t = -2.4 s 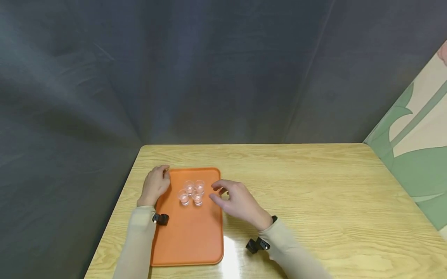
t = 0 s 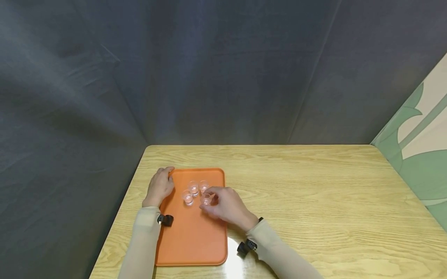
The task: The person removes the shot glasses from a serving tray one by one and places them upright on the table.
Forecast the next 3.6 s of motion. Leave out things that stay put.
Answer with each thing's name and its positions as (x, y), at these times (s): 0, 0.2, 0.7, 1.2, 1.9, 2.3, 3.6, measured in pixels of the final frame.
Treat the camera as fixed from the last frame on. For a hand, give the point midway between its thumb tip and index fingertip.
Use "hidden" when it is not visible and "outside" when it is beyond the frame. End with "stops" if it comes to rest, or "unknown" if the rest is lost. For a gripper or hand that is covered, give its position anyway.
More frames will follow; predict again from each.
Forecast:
clear shot glass: (207, 199) (212, 193) (236, 175) (265, 166) (298, 165) (297, 168) (296, 169)
right hand: (207, 201) (212, 195) (236, 175) (267, 164) (302, 161) (301, 163) (234, 173)

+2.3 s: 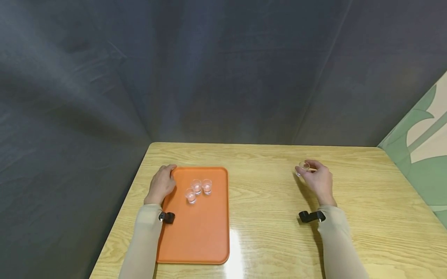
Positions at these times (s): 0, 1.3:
right hand: (306, 164) (238, 172)

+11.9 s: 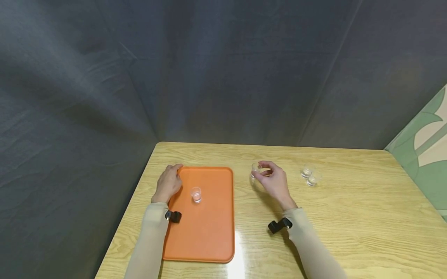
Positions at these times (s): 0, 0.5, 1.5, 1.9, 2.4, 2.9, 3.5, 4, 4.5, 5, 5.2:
clear shot glass: (256, 170) (273, 171) (296, 170) (302, 171) (304, 173) (305, 175) stops
right hand: (260, 168) (278, 169) (302, 167) (308, 168) (309, 172) (310, 174) (302, 173) (269, 176) (242, 184) (216, 191) (208, 192)

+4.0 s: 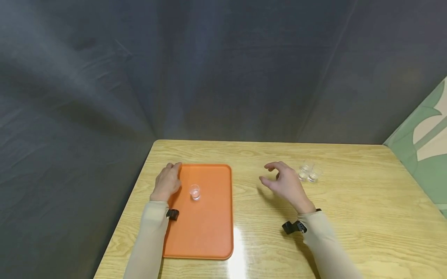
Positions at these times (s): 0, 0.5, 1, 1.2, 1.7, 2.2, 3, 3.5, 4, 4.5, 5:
clear shot glass: (196, 193) (196, 193) (196, 193) (196, 193) (195, 191) (195, 191) (200, 190) (209, 183) (228, 177) (251, 170) (275, 171)
right hand: (268, 173) (240, 181) (215, 189) (206, 189) (199, 192) (198, 191) (204, 190) (213, 183) (233, 175) (255, 169) (282, 169)

